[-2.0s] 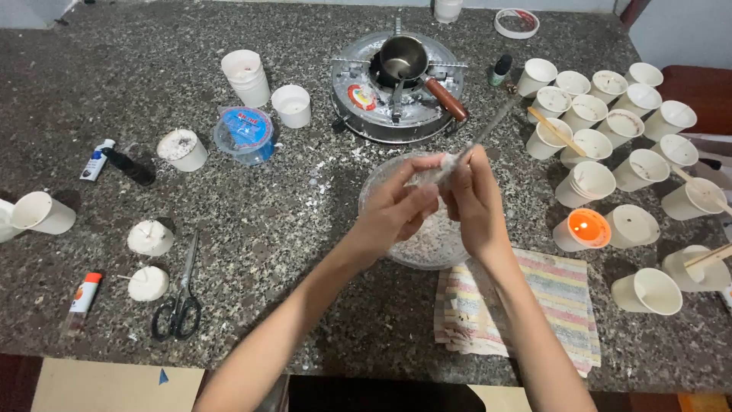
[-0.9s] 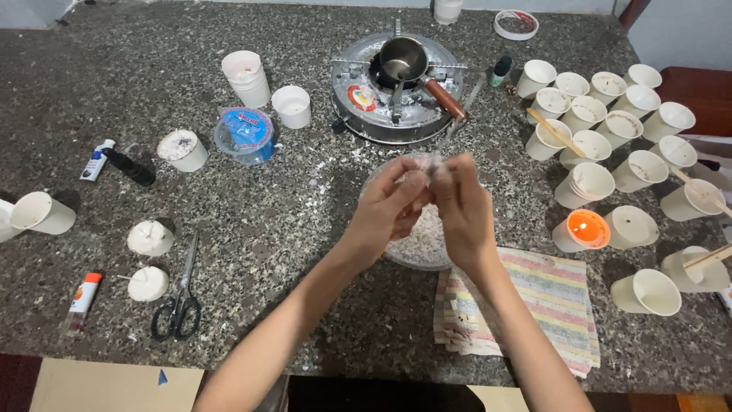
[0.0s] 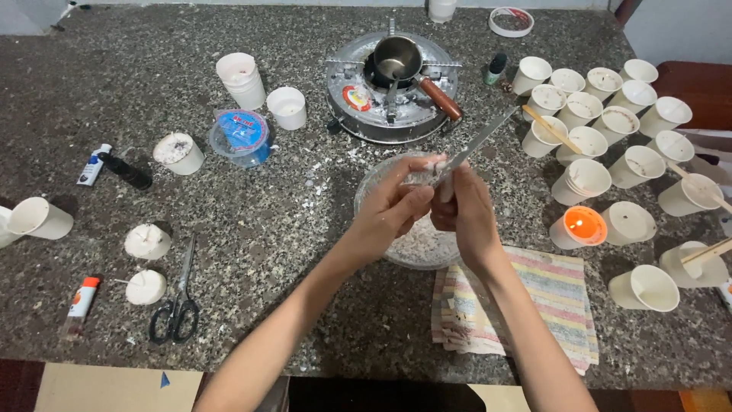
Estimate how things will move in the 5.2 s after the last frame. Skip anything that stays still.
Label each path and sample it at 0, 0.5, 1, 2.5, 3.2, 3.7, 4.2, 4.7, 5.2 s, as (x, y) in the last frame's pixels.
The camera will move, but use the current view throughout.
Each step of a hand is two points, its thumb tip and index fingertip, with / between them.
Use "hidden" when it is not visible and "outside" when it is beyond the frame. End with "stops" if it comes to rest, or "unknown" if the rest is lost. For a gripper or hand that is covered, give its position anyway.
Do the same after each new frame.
knife with yellow handle: (444, 172) (449, 179) (450, 188) (452, 194) (454, 189) (455, 187) (448, 180) (459, 194) (456, 193)
left hand: (428, 185)/(438, 170) (434, 193)/(439, 176) (439, 199)/(443, 166) (442, 203)/(450, 169) (442, 202)/(439, 184) (445, 198)/(454, 169) (437, 195)/(436, 194) (455, 202)/(459, 162) (446, 205)/(451, 165)
right hand: (465, 160)/(444, 198) (460, 157)/(447, 201) (464, 155)/(442, 194) (465, 164)/(449, 193) (455, 181)/(439, 224) (467, 168)/(448, 222) (460, 174)/(445, 221) (456, 170)/(445, 192) (451, 167)/(441, 191)

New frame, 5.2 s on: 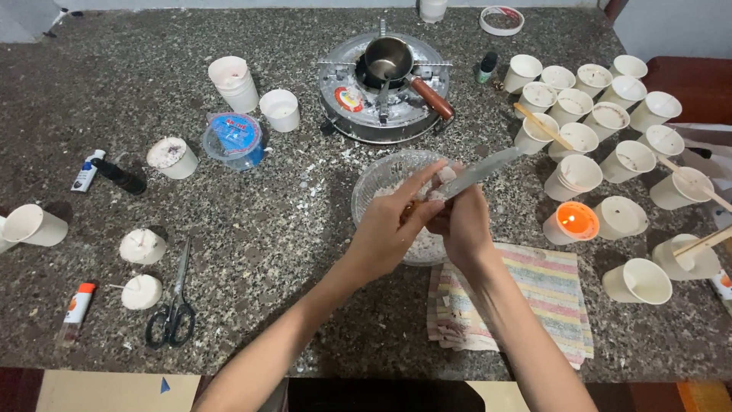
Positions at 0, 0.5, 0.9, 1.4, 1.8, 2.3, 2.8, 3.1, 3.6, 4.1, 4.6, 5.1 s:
knife with yellow handle: (448, 190) (446, 189) (439, 172) (418, 185) (421, 181) (439, 185) (444, 192) (444, 191) (440, 192) (445, 185) (433, 172) (441, 180)
left hand: (439, 202)/(443, 162) (432, 202)/(441, 163) (427, 189)/(435, 168) (413, 178)/(413, 183) (412, 182)/(426, 165) (428, 196)/(443, 166) (434, 207)/(440, 161) (434, 202)/(437, 159) (435, 199)/(435, 156) (433, 199)/(429, 169) (430, 184)/(427, 172) (429, 193)/(432, 162)
right hand: (443, 164)/(434, 188) (451, 161)/(436, 186) (448, 172)/(438, 206) (441, 165)/(445, 181) (441, 167)/(436, 160) (460, 157)/(434, 160) (460, 152)/(433, 166) (459, 149)/(439, 173) (441, 158)/(432, 178) (452, 158)/(427, 171) (441, 170)/(420, 174) (452, 157)/(434, 175)

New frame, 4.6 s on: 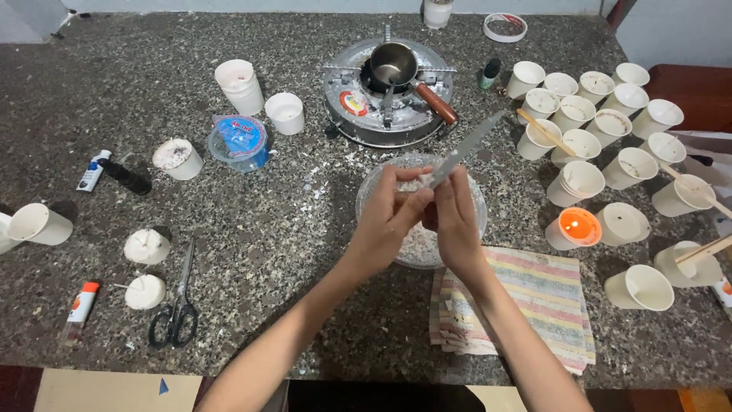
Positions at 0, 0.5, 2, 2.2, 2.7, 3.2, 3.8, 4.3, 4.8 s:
knife with yellow handle: (437, 176) (445, 185) (444, 184) (438, 178) (445, 187) (449, 192) (436, 178) (448, 194) (446, 187)
white wax candle piece: (441, 175) (442, 172) (437, 177) (438, 177) (442, 174) (442, 178) (439, 190) (444, 179) (434, 183)
left hand: (434, 188)/(431, 176) (433, 197)/(436, 167) (435, 199)/(428, 180) (431, 192)/(424, 183) (434, 201)/(431, 176) (440, 206)/(429, 173) (427, 195)/(424, 179) (436, 202)/(434, 172) (430, 199)/(426, 176)
right hand: (445, 174)/(424, 178) (456, 162)/(438, 180) (446, 172)/(435, 184) (446, 181)/(437, 188) (454, 167)/(444, 185) (457, 171)/(441, 193) (447, 180)/(439, 187) (458, 172)/(444, 186) (449, 185)/(438, 187)

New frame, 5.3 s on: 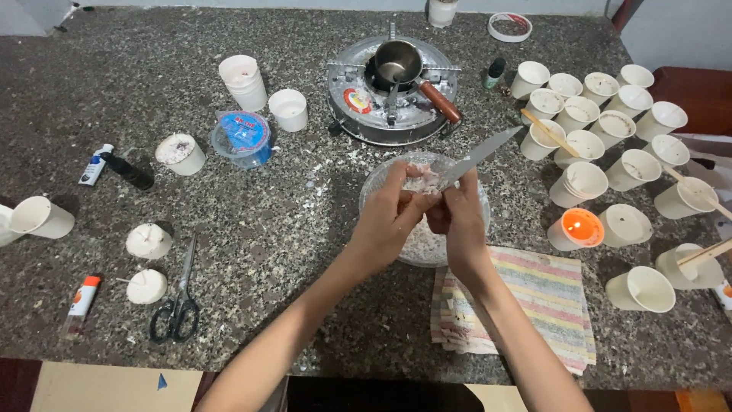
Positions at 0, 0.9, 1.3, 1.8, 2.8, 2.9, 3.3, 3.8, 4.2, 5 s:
white wax candle piece: (444, 184) (455, 189) (455, 190) (442, 193) (460, 172) (459, 172) (454, 174) (445, 165) stops
left hand: (431, 192)/(426, 179) (430, 196)/(433, 170) (430, 196)/(433, 168) (426, 189)/(437, 176) (425, 185)/(429, 177) (426, 187)/(429, 180) (442, 192)/(450, 162) (430, 197)/(435, 160) (428, 193)/(433, 155) (432, 193)/(436, 172)
right hand: (448, 194)/(442, 165) (462, 181)/(448, 170) (463, 187)/(447, 163) (449, 189)/(440, 169) (472, 168)/(452, 174) (475, 167)/(455, 177) (474, 176)/(450, 164) (460, 183)/(435, 175) (456, 186)/(433, 188) (459, 172)/(440, 196)

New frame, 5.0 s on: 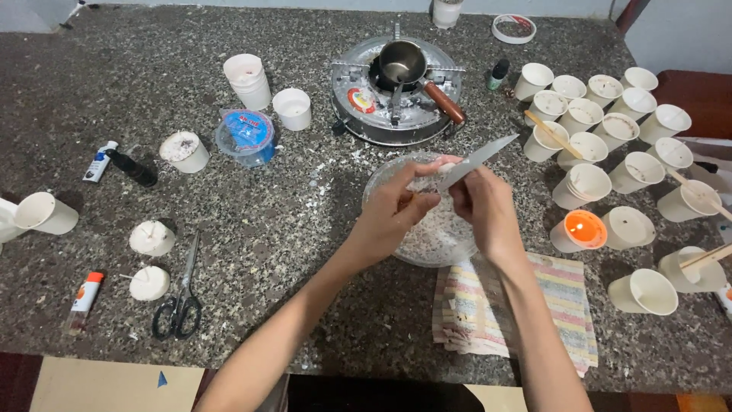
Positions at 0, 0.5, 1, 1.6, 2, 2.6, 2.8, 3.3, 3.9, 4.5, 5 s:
knife with yellow handle: (447, 180) (436, 167) (456, 185) (443, 173) (450, 181) (439, 173) (452, 181) (447, 178) (460, 187) (448, 176) (462, 189)
left hand: (437, 193)/(441, 173) (427, 182)/(426, 170) (445, 198)/(444, 151) (433, 189)/(427, 173) (440, 197)/(445, 161) (434, 187)/(431, 182) (443, 197)/(446, 173) (438, 191)/(434, 179) (447, 201)/(447, 169) (440, 189)/(433, 186) (446, 203)/(448, 166)
right hand: (464, 172)/(445, 196) (439, 182)/(422, 188) (474, 176)/(451, 195) (451, 175)/(427, 204) (479, 162)/(443, 181) (458, 176)/(432, 204) (478, 172)/(440, 173) (459, 185)/(430, 191) (479, 175)/(449, 196) (464, 173)/(438, 204) (480, 176)/(452, 189)

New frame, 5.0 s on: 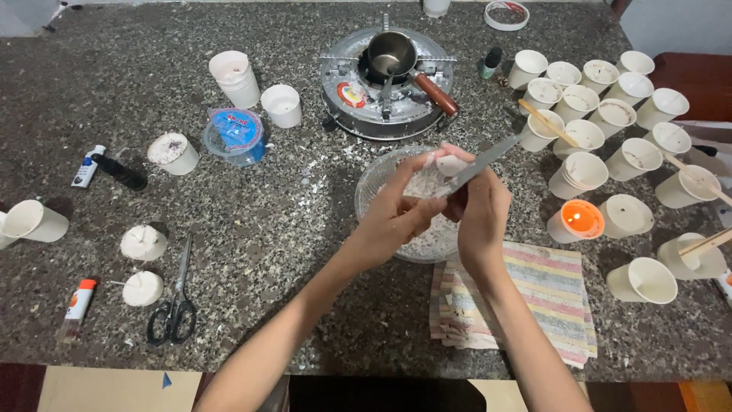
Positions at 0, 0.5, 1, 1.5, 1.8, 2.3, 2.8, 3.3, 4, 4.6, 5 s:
knife with yellow handle: (454, 183) (447, 176) (445, 178) (440, 167) (427, 168) (448, 181) (453, 189) (456, 195) (445, 180) (453, 191) (449, 187)
white wax candle piece: (451, 166) (439, 172) (436, 175) (434, 171) (440, 168) (454, 169) (460, 174) (460, 176) (454, 179) stops
left hand: (439, 198)/(440, 159) (434, 194)/(433, 170) (433, 196)/(427, 183) (429, 181)/(421, 176) (422, 172)/(428, 165) (435, 195)/(446, 179) (442, 203)/(448, 181) (448, 204)/(451, 181) (437, 191)/(436, 185) (439, 203)/(434, 193) (436, 199)/(433, 191)
right hand: (472, 169)/(444, 183) (461, 173)/(439, 189) (461, 179)/(432, 176) (453, 176)/(433, 189) (458, 173)/(441, 161) (473, 158)/(452, 169) (481, 156)/(449, 172) (468, 163)/(445, 174) (453, 164)/(435, 206) (449, 177)/(434, 204) (454, 170)/(433, 186)

